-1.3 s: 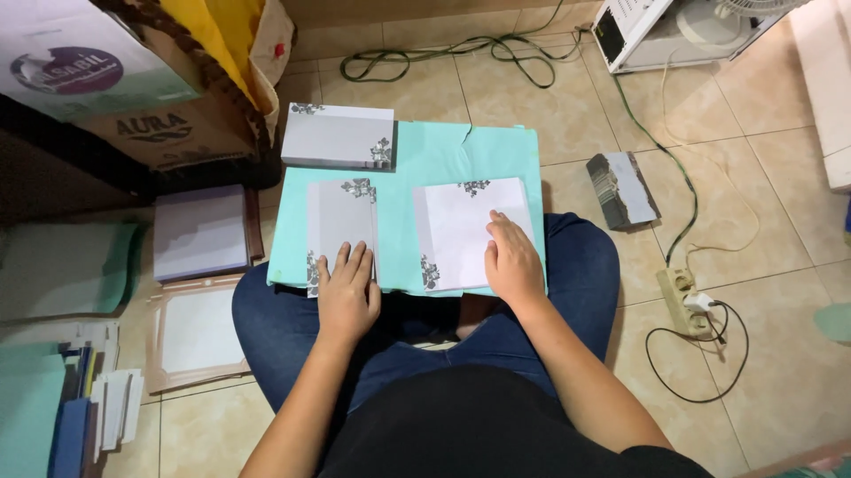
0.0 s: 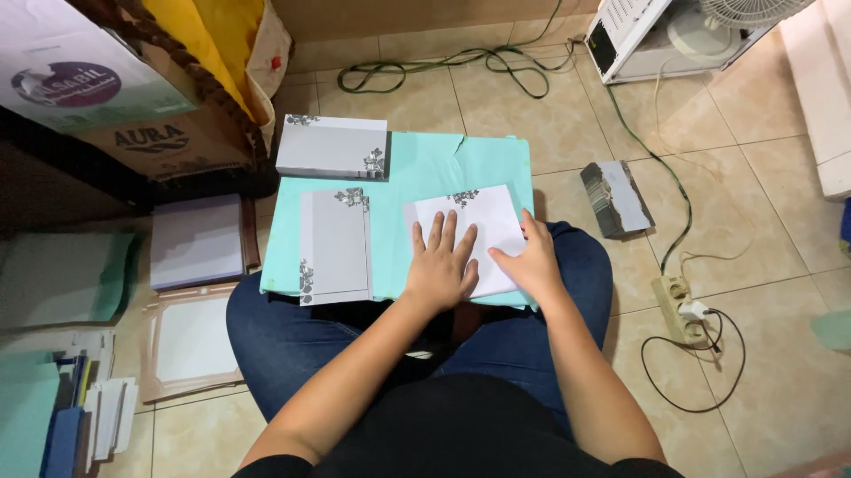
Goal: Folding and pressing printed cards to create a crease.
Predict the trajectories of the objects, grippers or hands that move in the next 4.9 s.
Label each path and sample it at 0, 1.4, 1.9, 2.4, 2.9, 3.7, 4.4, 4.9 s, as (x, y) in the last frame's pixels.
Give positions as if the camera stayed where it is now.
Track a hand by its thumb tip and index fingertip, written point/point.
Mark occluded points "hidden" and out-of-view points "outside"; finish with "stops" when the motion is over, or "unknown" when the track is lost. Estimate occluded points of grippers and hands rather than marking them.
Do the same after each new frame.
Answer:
printed card with gray floral design: (468, 242) (470, 240) (453, 243) (443, 249) stops
left hand: (474, 263)/(470, 227) (476, 240)/(465, 230) (442, 238)/(440, 209) (459, 238)/(464, 209) (451, 232)/(447, 200) (452, 231)/(448, 200) (451, 231)/(447, 200) (455, 225)/(454, 196)
right hand: (492, 252)/(524, 212) (532, 232)/(529, 219) (472, 261)/(465, 230) (482, 265)/(461, 235) (479, 261)/(463, 230) (479, 252)/(461, 220) (474, 237)/(464, 207) (478, 258)/(467, 229)

